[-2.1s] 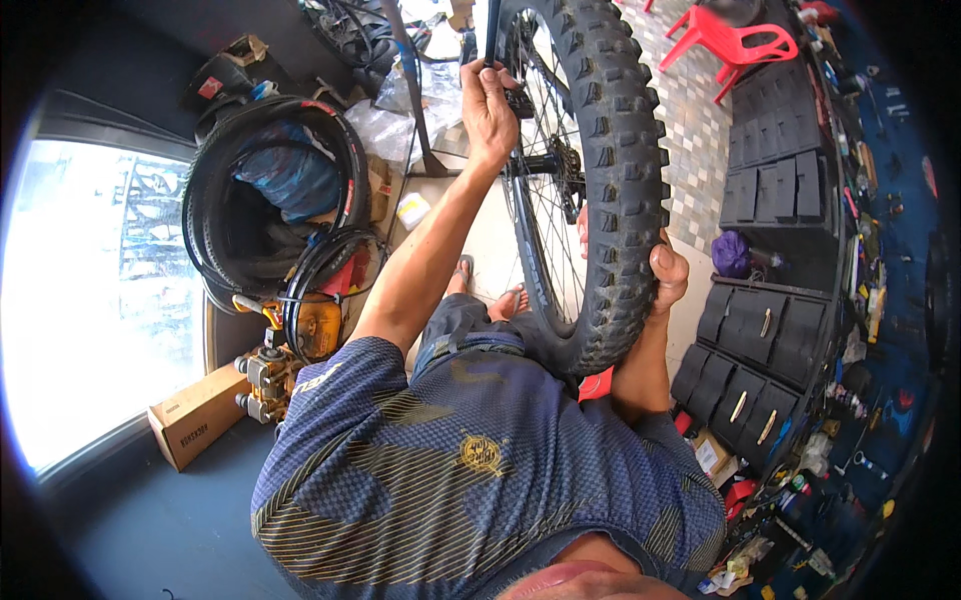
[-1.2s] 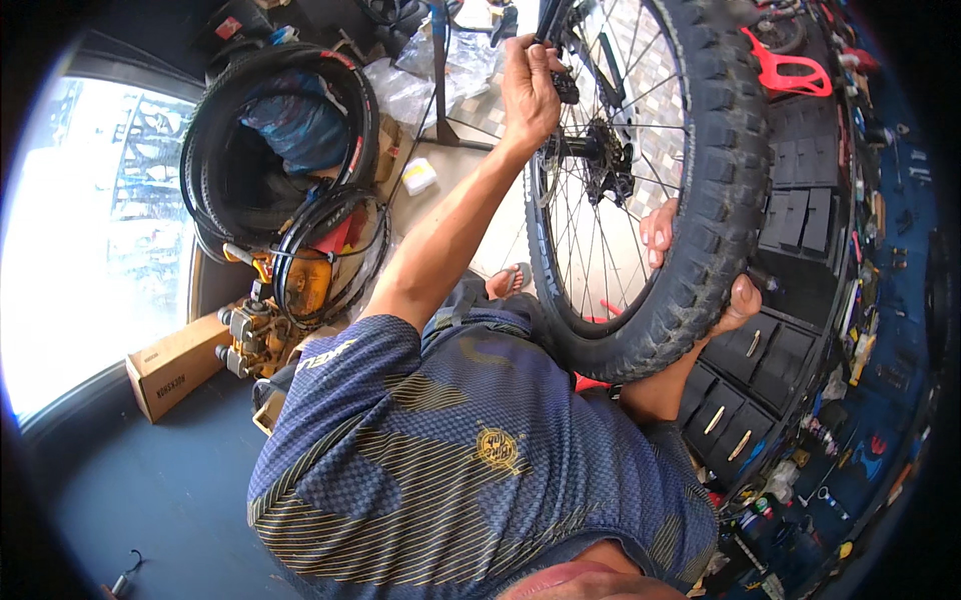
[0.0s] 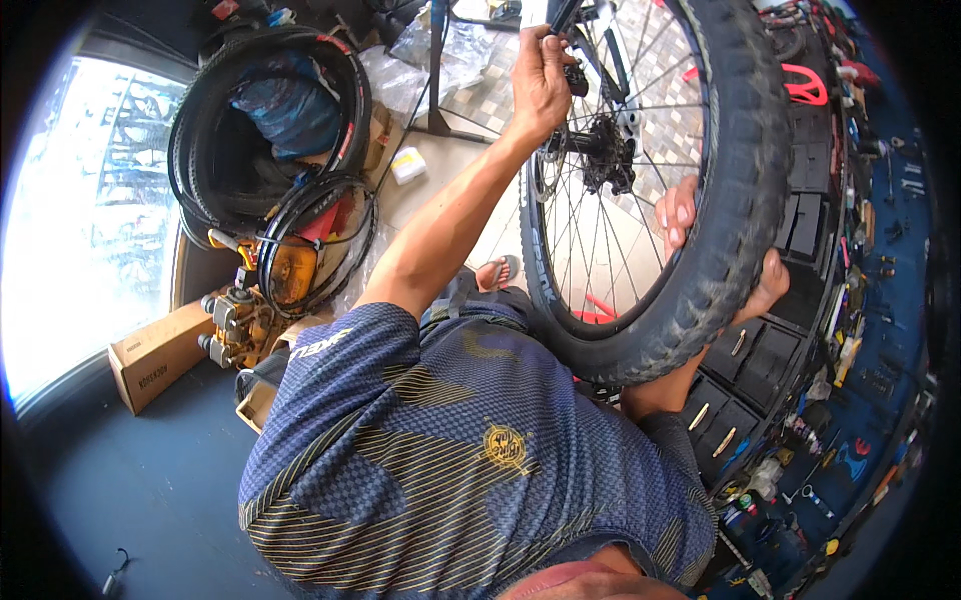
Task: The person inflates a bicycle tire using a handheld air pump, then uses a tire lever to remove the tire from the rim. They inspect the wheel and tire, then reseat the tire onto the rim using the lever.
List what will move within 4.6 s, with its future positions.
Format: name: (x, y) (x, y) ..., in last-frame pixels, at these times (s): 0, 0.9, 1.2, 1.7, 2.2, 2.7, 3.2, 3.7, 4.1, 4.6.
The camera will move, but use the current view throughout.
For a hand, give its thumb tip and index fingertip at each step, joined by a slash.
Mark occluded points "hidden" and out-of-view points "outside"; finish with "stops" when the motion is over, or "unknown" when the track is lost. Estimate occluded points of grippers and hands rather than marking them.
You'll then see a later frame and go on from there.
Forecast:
bicycle wheel with knobby black tire: (637, 162) (719, 212) (725, 218) (707, 215) (683, 207) (695, 218) (666, 174) hidden hidden hidden
black thru-axle rod: (565, 15) outside outside outside outside outside hidden hidden hidden hidden
left hand: (555, 38)/(554, 33) (529, 31)/(538, 35) (527, 31)/(533, 32) (534, 32)/(535, 31) (539, 32)/(542, 32) outside/(623, 12) outside unknown
right hand: (787, 261)/(701, 169) (777, 196)/(764, 186) (775, 216)/(775, 208) (763, 192)/(767, 163) (759, 133)/(746, 105) (771, 133)/(739, 109) (794, 149)/(735, 110) (630, 189)/(650, 186) (600, 176)/(621, 176) (608, 173)/(627, 172)

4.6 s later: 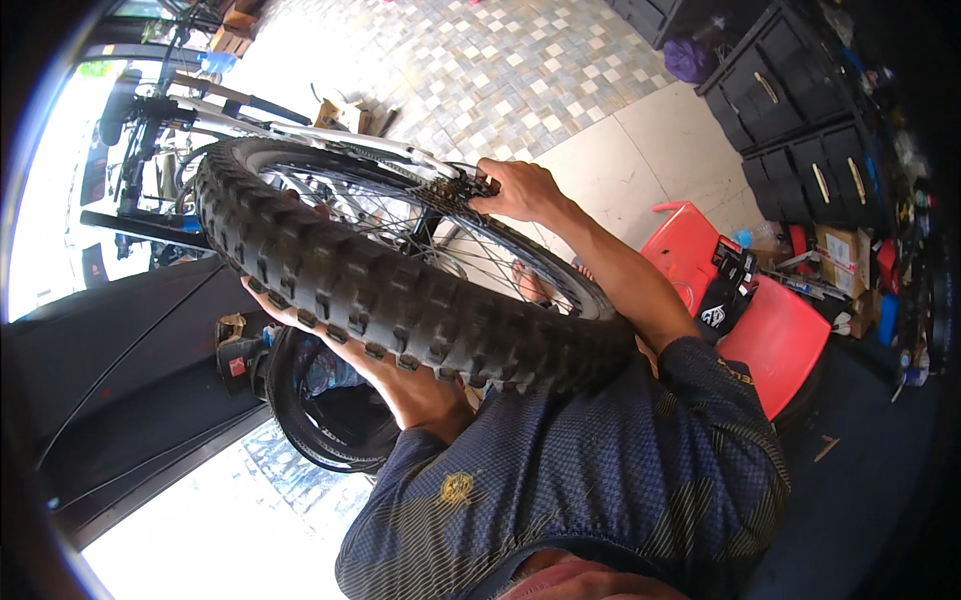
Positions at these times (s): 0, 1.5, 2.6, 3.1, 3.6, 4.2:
bicycle wheel with knobby black tire: hidden (413, 231) (429, 246) (419, 260) (444, 227) (429, 250)
black thru-axle rod: hidden (240, 219) (277, 209) stops
right hand: (475, 207)/(487, 178) (463, 113)/(389, 185) (438, 123)/(416, 170) (382, 151)/(387, 180) (375, 85)/(355, 160) (369, 155)/(364, 167)

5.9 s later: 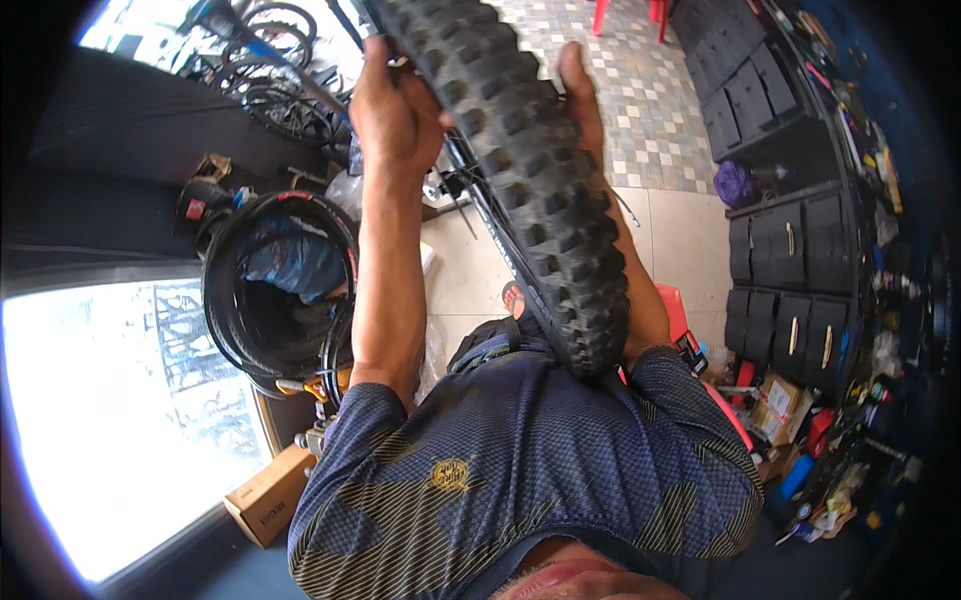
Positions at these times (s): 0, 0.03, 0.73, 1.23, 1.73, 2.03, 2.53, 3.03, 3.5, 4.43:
bicycle wheel with knobby black tire: (510, 172) (512, 171) (485, 156) (510, 162) (493, 152) (497, 154) (496, 157) (499, 157) (493, 160) (460, 176)
black thru-axle rod: (347, 24) (348, 17) (348, 0) (370, 20) outside outside outside outside outside outside
left hand: (368, 40)/(417, 23) (365, 40)/(414, 25) (351, 37)/(399, 26) (374, 35)/(405, 33) (375, 34)/(407, 17) (375, 35)/(405, 30) (376, 35)/(406, 30) (376, 34)/(406, 25) (376, 34)/(406, 30) (356, 78)/(377, 61)
right hand: (565, 49)/(476, 81) (570, 54)/(474, 86) (473, 63)/(458, 48) (508, 84)/(486, 77) (557, 150)/(533, 140) (567, 166)/(542, 157) (578, 182)/(553, 175) (577, 183)/(552, 178) (528, 125)/(503, 127) (519, 171)/(533, 149)

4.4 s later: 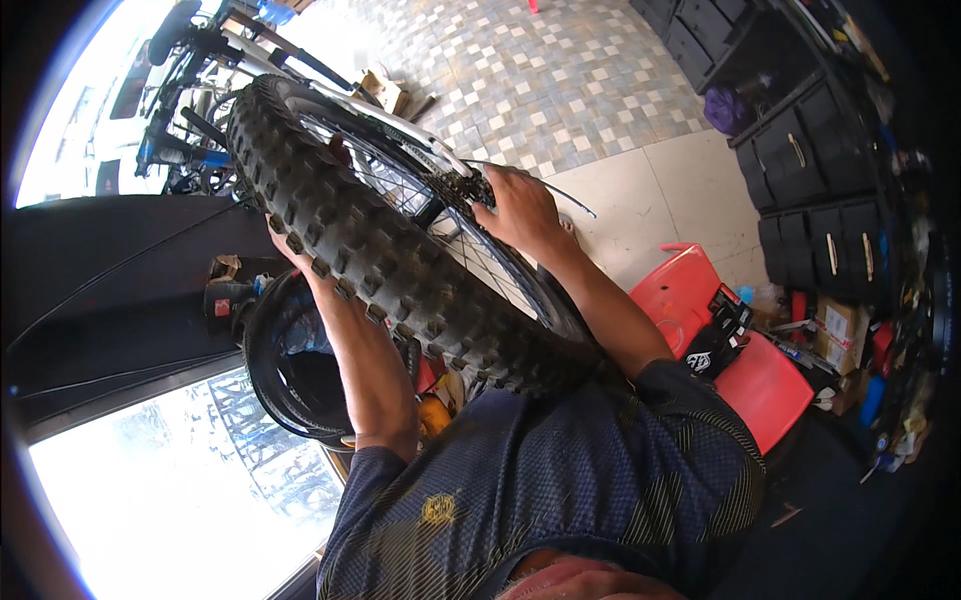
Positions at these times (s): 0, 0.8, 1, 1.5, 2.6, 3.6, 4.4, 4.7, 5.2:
bicycle wheel with knobby black tire: (408, 237) (405, 239) (407, 235) (421, 220) (463, 191) (448, 203) (464, 196) (462, 195) (437, 210)
black thru-axle rod: (207, 129) (194, 152) (193, 150) (211, 168) (231, 237) (389, 274) (379, 272) (381, 267) (390, 262)
left hand: (277, 190)/(294, 162) (267, 220)/(292, 183) (266, 228)/(290, 189) (254, 196)/(287, 157) (268, 265)/(290, 257) (374, 311)/(379, 314) (357, 304)/(356, 305) (360, 298)/(362, 297) (347, 289)/(361, 282)
right hand: (481, 199)/(488, 171) (475, 195)/(481, 180) (476, 196)/(478, 177) (476, 195)/(482, 173) (520, 164)/(456, 199) (519, 193)/(422, 251) (564, 178)/(443, 236) (557, 174)/(437, 225) (537, 143)/(412, 209)

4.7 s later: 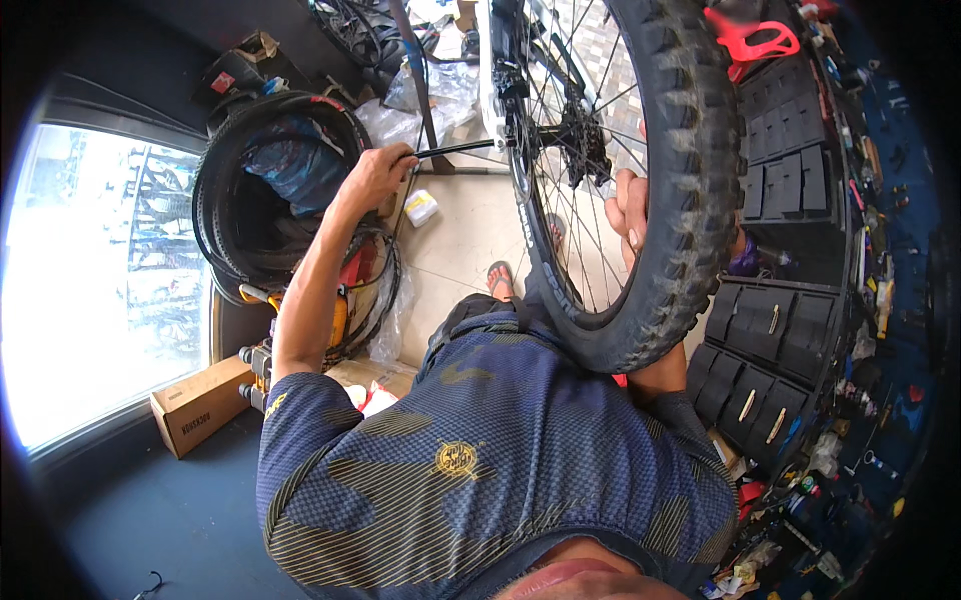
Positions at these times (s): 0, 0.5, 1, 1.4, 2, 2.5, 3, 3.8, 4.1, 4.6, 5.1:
bicycle wheel with knobby black tire: (616, 157) (621, 154) (619, 146) (631, 150) (618, 140) (621, 144) (608, 150) (555, 129) stops
black thru-axle rod: (453, 147) (459, 149) (475, 148) (497, 147) hidden hidden hidden hidden hidden hidden hidden
red plastic chair with solid backrest: (698, 403) (698, 403) (698, 403) (698, 403) (698, 403) (698, 403) (698, 403) (631, 451) (612, 435) (614, 435) (625, 423)
left hand: (411, 157)/(410, 158) (402, 140)/(413, 145) (348, 127)/(383, 119) (374, 105)/(390, 106) (423, 115)/(421, 111) (391, 132)/(402, 138) (442, 280)/(434, 283) (540, 377)/(540, 367) (605, 388)/(604, 380) (626, 367)/(618, 356) (623, 363)/(615, 352)
right hand: (738, 217)/(643, 168) (770, 201)/(683, 152) (695, 179)/(657, 103) (706, 172)/(669, 101) (666, 151)/(641, 81) (694, 175)/(658, 111) (830, 258)/(807, 228) (655, 514)/(667, 518) (615, 504)/(623, 517) (618, 494)/(619, 492) (636, 481)/(635, 478)

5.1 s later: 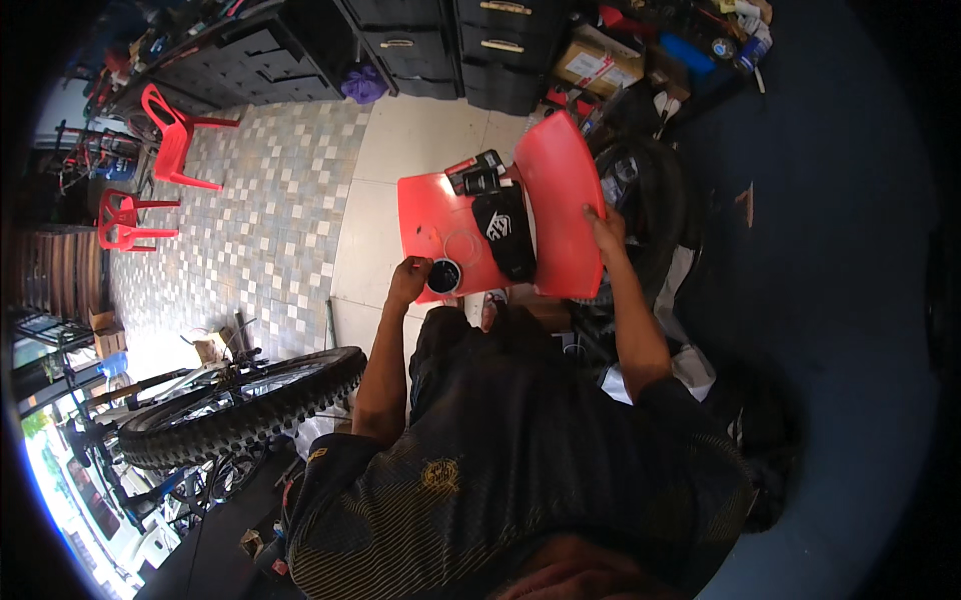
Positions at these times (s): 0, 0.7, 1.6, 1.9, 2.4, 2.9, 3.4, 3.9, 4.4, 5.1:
red plastic chair with solid backrest: (518, 222) (512, 212) (521, 202) (527, 180) (523, 148) (536, 127) (526, 122) stops
left hand: (431, 259)/(427, 261) (384, 241)/(388, 249) (407, 175)/(411, 189) (414, 155)/(418, 169) (404, 137)/(411, 150) (430, 124)/(435, 131) (413, 258)/(413, 262) (402, 284)/(404, 290) (398, 255)/(403, 256) (429, 282)/(431, 283)
right hand: (584, 204)/(585, 200) (594, 207)/(596, 205) (608, 187)/(615, 193) (612, 159)/(615, 166) (602, 120)/(607, 127) (627, 104)/(635, 108) (428, 180)/(424, 174) (411, 242)/(410, 240) (424, 224)/(426, 222) (402, 241)/(404, 241)

